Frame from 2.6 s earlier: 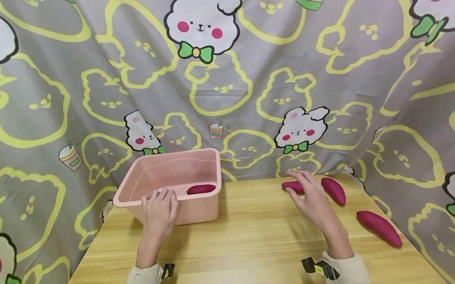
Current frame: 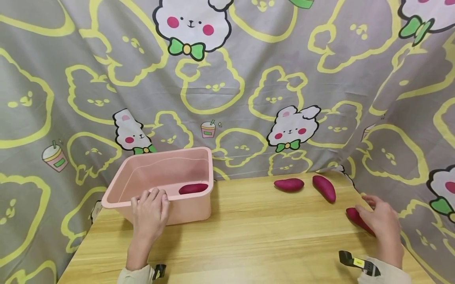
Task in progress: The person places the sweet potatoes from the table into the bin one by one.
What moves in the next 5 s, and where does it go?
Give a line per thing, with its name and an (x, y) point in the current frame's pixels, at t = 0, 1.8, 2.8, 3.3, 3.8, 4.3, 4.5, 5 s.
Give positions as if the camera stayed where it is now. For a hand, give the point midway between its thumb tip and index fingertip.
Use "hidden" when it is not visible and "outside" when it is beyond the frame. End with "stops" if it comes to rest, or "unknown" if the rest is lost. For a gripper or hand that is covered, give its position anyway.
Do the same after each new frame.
large purple sweet potato: (365, 222) hidden (352, 198) (348, 192) (344, 187) (336, 183) (333, 182) (328, 180)

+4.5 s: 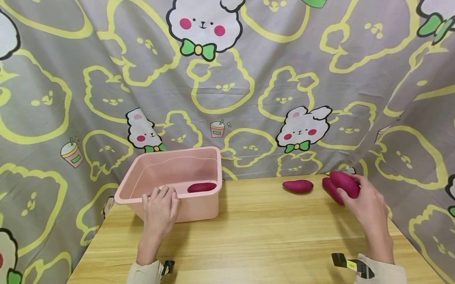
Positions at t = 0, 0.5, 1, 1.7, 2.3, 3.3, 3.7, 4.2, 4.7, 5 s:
large purple sweet potato: (345, 184) (339, 182) (331, 180) (321, 180) (310, 179) (289, 174) (281, 172) (268, 171) (257, 168) (248, 167)
right hand: (349, 184) (342, 182) (333, 180) (323, 179) (311, 179) (290, 173) (282, 171) (268, 171) (256, 167) (248, 167)

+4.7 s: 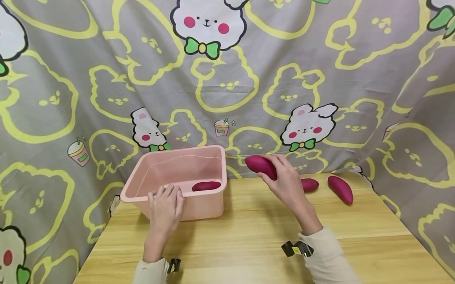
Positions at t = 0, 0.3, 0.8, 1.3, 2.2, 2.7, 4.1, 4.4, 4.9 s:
large purple sweet potato: (262, 166) (253, 165) (240, 164) (229, 163) (210, 170) (205, 176) (204, 184) stops
right hand: (261, 166) (253, 165) (241, 165) (230, 164) (210, 171) (205, 176) (203, 183) (205, 181) (217, 181)

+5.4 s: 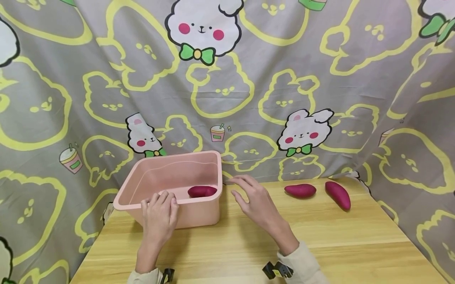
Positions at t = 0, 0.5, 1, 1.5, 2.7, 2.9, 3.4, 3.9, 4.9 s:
right hand: (231, 189) (249, 184) (265, 178) (282, 176) (294, 188) (294, 189) (297, 192) (298, 191) (297, 184)

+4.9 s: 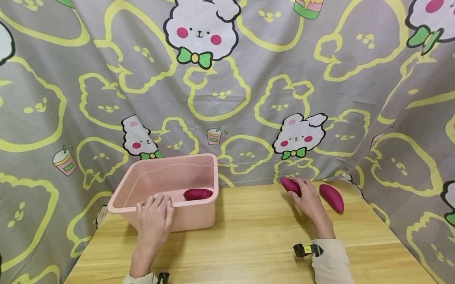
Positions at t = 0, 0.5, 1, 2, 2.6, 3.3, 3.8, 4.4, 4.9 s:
small purple sweet potato: (291, 186) (291, 183) (290, 181) (285, 179) (281, 178) (277, 177) (269, 178) (261, 180) (248, 181)
right hand: (292, 186) (291, 183) (288, 181) (283, 177) (280, 176) (278, 176) (272, 177) (265, 179) (251, 184)

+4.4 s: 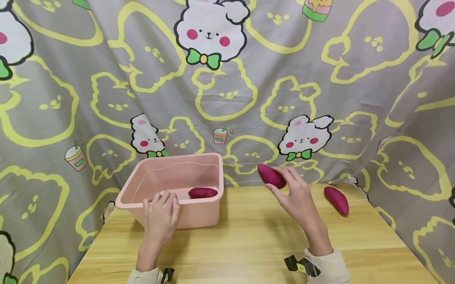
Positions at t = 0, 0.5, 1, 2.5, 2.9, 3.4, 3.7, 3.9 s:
small purple sweet potato: (272, 176) (257, 179) (249, 181) (228, 190) (219, 189) (210, 189) (207, 187) (206, 186)
right hand: (270, 179) (257, 183) (249, 185) (229, 194) (220, 193) (210, 192) (206, 190) (204, 188)

